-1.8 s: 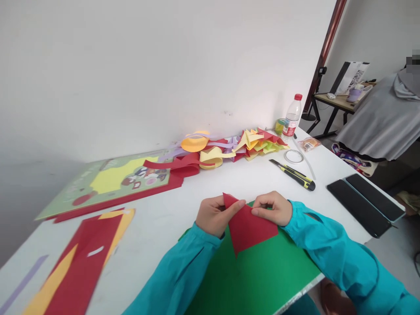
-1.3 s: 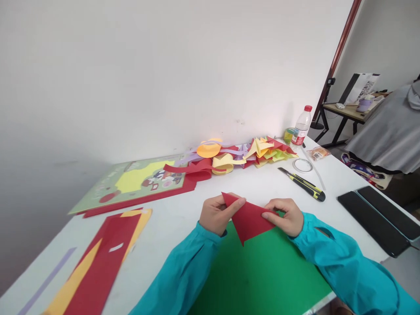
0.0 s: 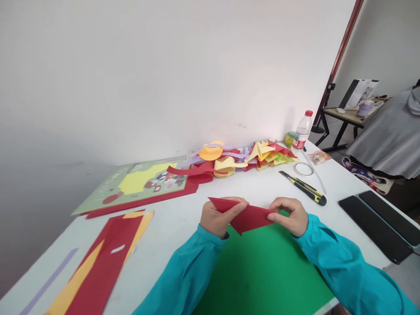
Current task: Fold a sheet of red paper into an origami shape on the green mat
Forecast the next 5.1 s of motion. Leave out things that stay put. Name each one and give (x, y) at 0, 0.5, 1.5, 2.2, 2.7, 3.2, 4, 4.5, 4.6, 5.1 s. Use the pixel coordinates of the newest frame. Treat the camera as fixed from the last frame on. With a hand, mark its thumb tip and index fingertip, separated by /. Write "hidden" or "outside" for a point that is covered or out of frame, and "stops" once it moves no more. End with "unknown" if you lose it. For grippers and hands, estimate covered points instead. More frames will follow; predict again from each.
folded red paper: (248, 218) (253, 227) (256, 231) (245, 219) (249, 217) (250, 217) (247, 216) (251, 222) (254, 227) (259, 242)
left hand: (247, 203)/(245, 205) (261, 216)/(258, 217) (258, 211)/(257, 215) (244, 200)/(242, 203) (257, 217)/(258, 219) (258, 220)/(257, 219) (257, 217)/(254, 218) (262, 219)/(262, 220) (264, 221)/(262, 225) (264, 221)/(261, 226)
right hand: (266, 216)/(268, 215) (266, 220)/(264, 227) (264, 220)/(262, 224) (266, 216)/(269, 222) (264, 221)/(261, 216) (266, 219)/(261, 218) (266, 219)/(261, 216) (266, 221)/(263, 224) (264, 225)/(261, 225) (262, 228)/(267, 235)

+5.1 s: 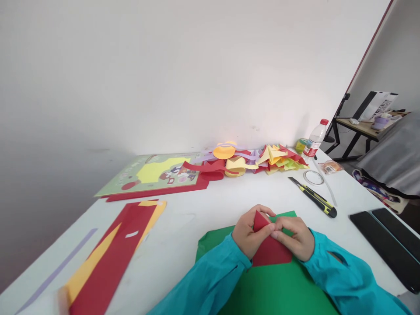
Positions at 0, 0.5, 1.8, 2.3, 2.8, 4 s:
folded red paper: (269, 246) (269, 249) (273, 266) (280, 256) (282, 229) (281, 213)
left hand: (275, 225)/(272, 231) (275, 222)/(270, 229) (278, 236)/(267, 245) (281, 239)/(270, 250) (272, 228)/(273, 241) (267, 216)/(261, 219)
right hand: (272, 233)/(277, 240) (270, 230)/(276, 239) (274, 224)/(280, 237) (280, 223)/(282, 226) (297, 205)/(296, 209) (306, 204)/(306, 202)

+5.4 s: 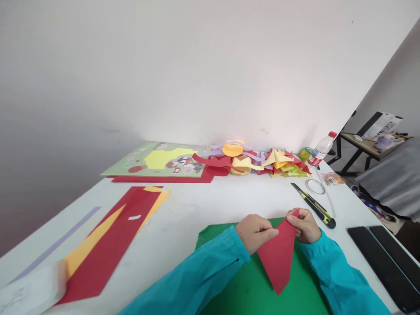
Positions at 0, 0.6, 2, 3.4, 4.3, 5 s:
folded red paper: (280, 253) (283, 243) (274, 273) (272, 267) (277, 241) (277, 231)
left hand: (280, 233)/(268, 245) (269, 226)/(251, 235) (280, 243)/(271, 254) (279, 218)/(272, 231) (278, 233)/(275, 228) (269, 228)/(268, 228)
right hand: (287, 216)/(288, 222) (295, 207)/(296, 215) (285, 217)/(278, 235) (270, 234)/(283, 247) (277, 219)/(279, 229) (280, 208)/(279, 217)

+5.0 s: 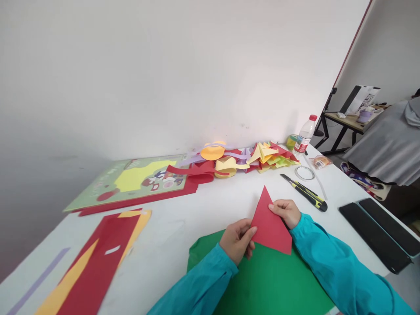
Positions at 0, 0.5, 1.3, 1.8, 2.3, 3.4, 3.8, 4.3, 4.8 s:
folded red paper: (270, 227) (267, 227) (264, 227) (260, 232) (256, 234) (262, 230) (265, 226) (257, 236) (255, 235)
left hand: (260, 227)/(261, 227) (254, 232)/(256, 236) (235, 227)/(231, 252) (258, 221)/(257, 225) (254, 224)/(253, 229) (238, 220)/(240, 228) (228, 217)/(235, 221) (256, 224)/(255, 231) (254, 222)/(254, 223)
right hand: (269, 205)/(270, 213) (265, 206)/(267, 213) (271, 203)/(275, 216) (259, 218)/(257, 219) (256, 221)/(255, 222) (266, 217)/(265, 215) (272, 211)/(271, 209) (259, 225)/(256, 225) (264, 221)/(265, 229)

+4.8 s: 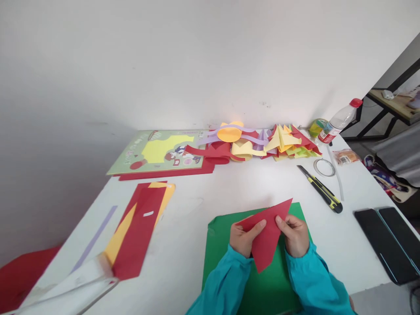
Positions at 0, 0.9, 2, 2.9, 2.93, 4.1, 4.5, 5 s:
folded red paper: (266, 231) (268, 234) (269, 235) (265, 240) (265, 240) (272, 232) (276, 233) (275, 277)
left hand: (268, 221)/(266, 218) (268, 224)/(266, 227) (269, 226)/(266, 230) (268, 228)/(266, 230) (268, 228)/(266, 231) (252, 215)/(256, 223) (255, 219)/(256, 225) (280, 252)/(275, 241)
right hand: (276, 219)/(276, 225) (283, 216)/(280, 221) (288, 213)/(286, 227) (286, 216)/(285, 236) (288, 215)/(286, 234) (286, 214)/(282, 228) (289, 214)/(285, 229) (285, 260)/(282, 267)

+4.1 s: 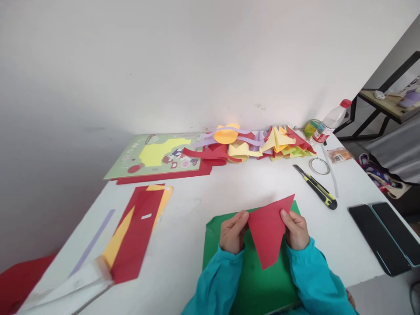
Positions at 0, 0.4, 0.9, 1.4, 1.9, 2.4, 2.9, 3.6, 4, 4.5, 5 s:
folded red paper: (268, 229) (272, 230) (271, 271) (269, 252) (270, 251) (275, 267) (277, 308) (266, 293) (257, 268) (263, 268) (265, 258)
left hand: (248, 213)/(253, 220) (251, 217)/(252, 222) (275, 247)/(271, 237) (273, 242)/(261, 239) (269, 238)/(258, 237) (277, 258)/(265, 256) (283, 305)/(272, 301) (261, 263)/(262, 266) (261, 263)/(252, 261) (266, 260)/(258, 257) (261, 246)/(255, 242)
right hand: (281, 212)/(279, 225) (285, 211)/(281, 226) (280, 253)/(278, 262) (277, 251)/(276, 256) (280, 244)/(280, 247) (288, 250)/(283, 247) (285, 287)/(284, 285) (274, 278)/(271, 281) (266, 260)/(266, 261) (273, 262)/(275, 258) (276, 242)/(277, 246)

